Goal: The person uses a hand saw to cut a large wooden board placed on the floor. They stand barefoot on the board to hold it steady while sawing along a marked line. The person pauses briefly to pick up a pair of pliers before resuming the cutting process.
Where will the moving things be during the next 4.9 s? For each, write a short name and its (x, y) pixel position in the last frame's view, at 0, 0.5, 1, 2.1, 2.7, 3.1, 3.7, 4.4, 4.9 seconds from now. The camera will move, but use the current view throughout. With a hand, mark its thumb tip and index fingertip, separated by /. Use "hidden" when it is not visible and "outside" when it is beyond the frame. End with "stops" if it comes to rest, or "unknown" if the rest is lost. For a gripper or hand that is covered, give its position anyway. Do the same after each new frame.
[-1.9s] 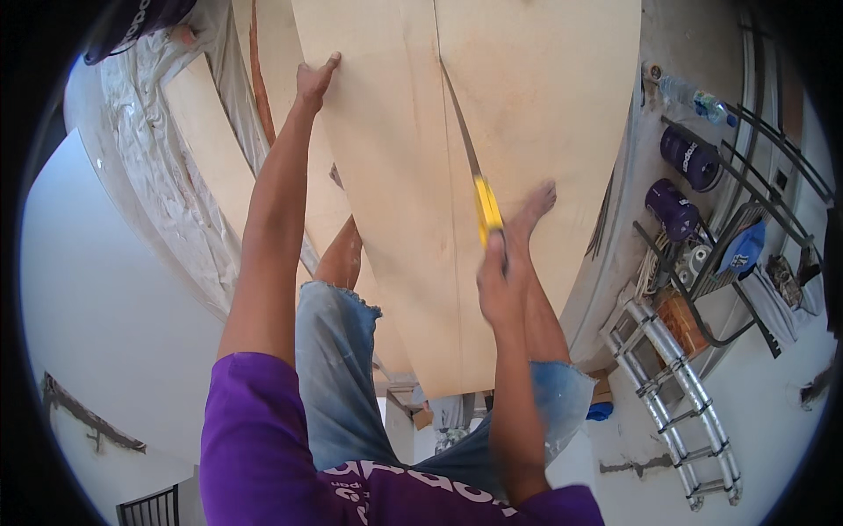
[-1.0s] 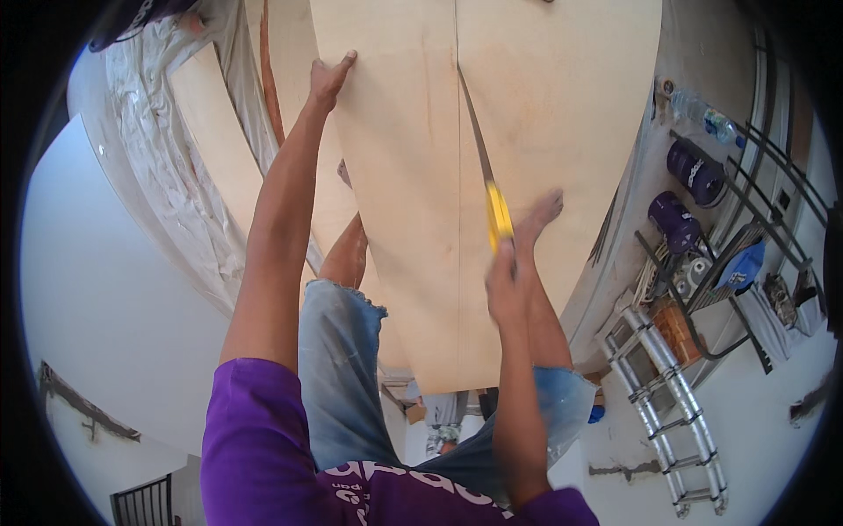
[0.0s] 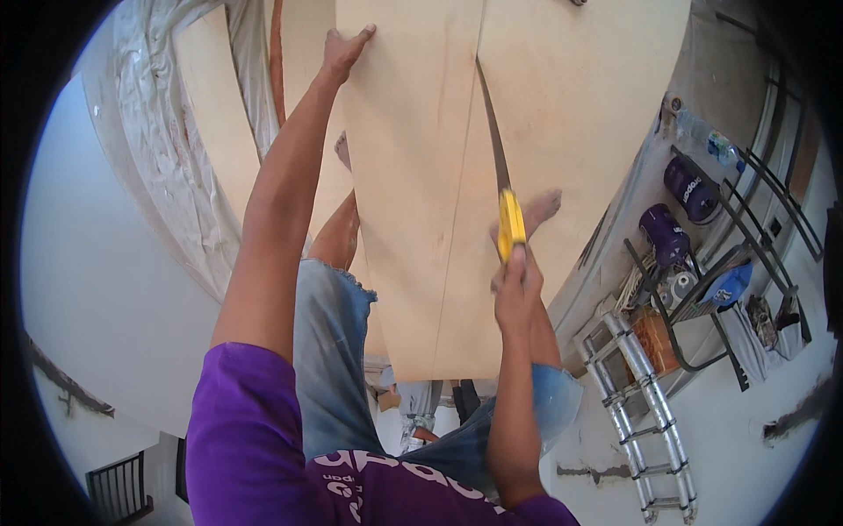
yellow-handled hand saw: (504, 188) (503, 169) (491, 136) (492, 196) (505, 205) (504, 209) (497, 119) (502, 211) (501, 221)
right hand: (519, 246)/(513, 228) (516, 222)/(509, 210) (502, 181)/(490, 186) (484, 260)/(490, 238) (517, 261)/(503, 243) (515, 260)/(505, 242) (508, 160)/(497, 169) (514, 258)/(496, 247) (508, 281)/(494, 271)

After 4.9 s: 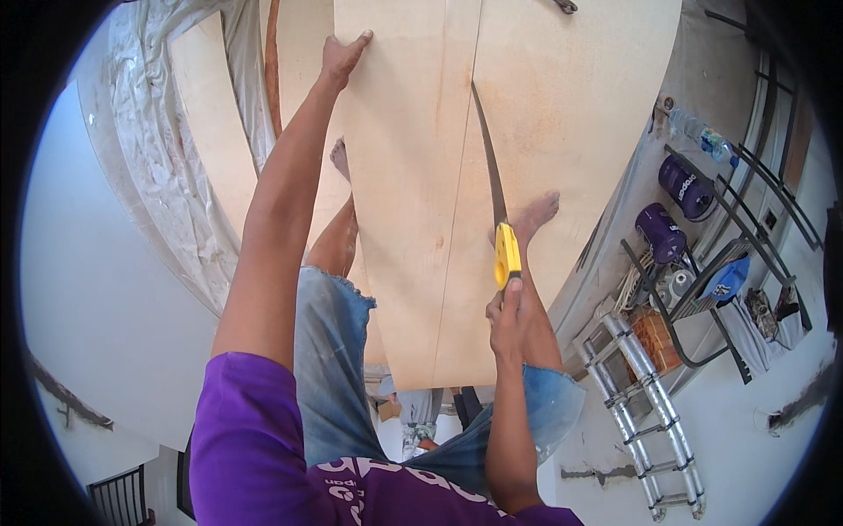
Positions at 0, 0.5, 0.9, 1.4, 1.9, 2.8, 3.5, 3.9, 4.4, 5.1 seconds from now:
yellow-handled hand saw: (502, 221) (494, 208) (501, 225) (498, 210) (491, 184) (484, 151) (484, 151) (484, 151) (475, 149) (497, 199)
red-handled pliers: (562, 4) (562, 4) (562, 4) (562, 4) (562, 4) outside outside (531, 14) (530, 27) (530, 27)
large plywood board: (479, 153) (475, 150) (475, 151) (477, 156) (477, 157) (475, 115) (469, 127) (472, 124) (486, 133) (474, 159)
left hand: (374, 37)/(355, 43) (370, 36)/(349, 40) (365, 39)/(346, 44) (373, 32)/(355, 39) (378, 33)/(361, 38) outside outside outside (356, 24)/(326, 25) (362, 64)/(343, 76)
right hand: (511, 281)/(496, 272) (511, 259)/(497, 246) (506, 274)/(499, 260) (511, 261)/(509, 242) (505, 225)/(504, 212) (543, 7)/outside (555, 3)/outside (536, 41)/(525, 13) (464, 198)/(479, 186) (503, 243)/(512, 232)

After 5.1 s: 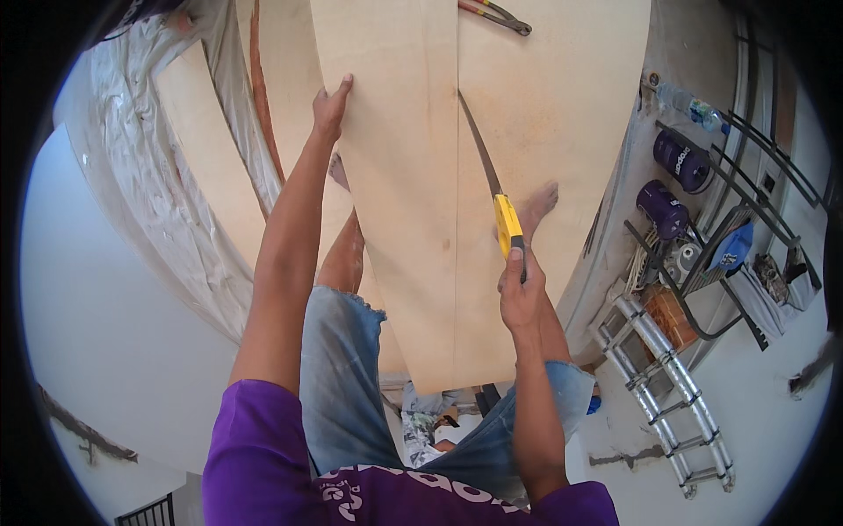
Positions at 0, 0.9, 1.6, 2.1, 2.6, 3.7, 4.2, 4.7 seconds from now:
yellow-handled hand saw: (498, 195) (501, 206) (492, 194) (500, 228) (498, 213) (480, 148) (480, 159) (480, 177)
large plywood board: (472, 158) (475, 162) (474, 162) (474, 163) (475, 165) (471, 159) (469, 155) (474, 138)
left hand: (351, 76)/(334, 90) (355, 75)/(343, 84) (356, 73)/(342, 84) (355, 76)/(338, 87) (355, 73)/(342, 83) (356, 72)/(344, 82) (356, 74)/(334, 85) (354, 205)/(341, 192)
right hand: (509, 237)/(516, 226) (508, 246)/(509, 233) (506, 230)/(513, 213) (509, 265)/(512, 243) (506, 254)/(505, 245) (487, 196)/(489, 194) (483, 197)/(495, 186) (542, 282)/(572, 257)

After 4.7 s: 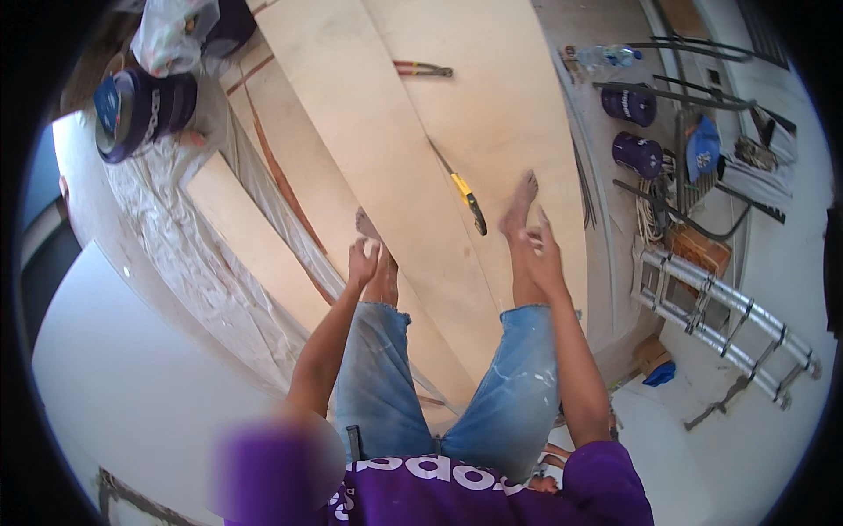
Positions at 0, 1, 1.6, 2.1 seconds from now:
left hand: (377, 242)/(365, 237) (325, 305)/(322, 303) (338, 316)/(330, 302) (363, 311)/(358, 296)
right hand: (524, 236)/(541, 211) (472, 360)/(472, 352) (457, 402)/(455, 397) (476, 404)/(475, 393)

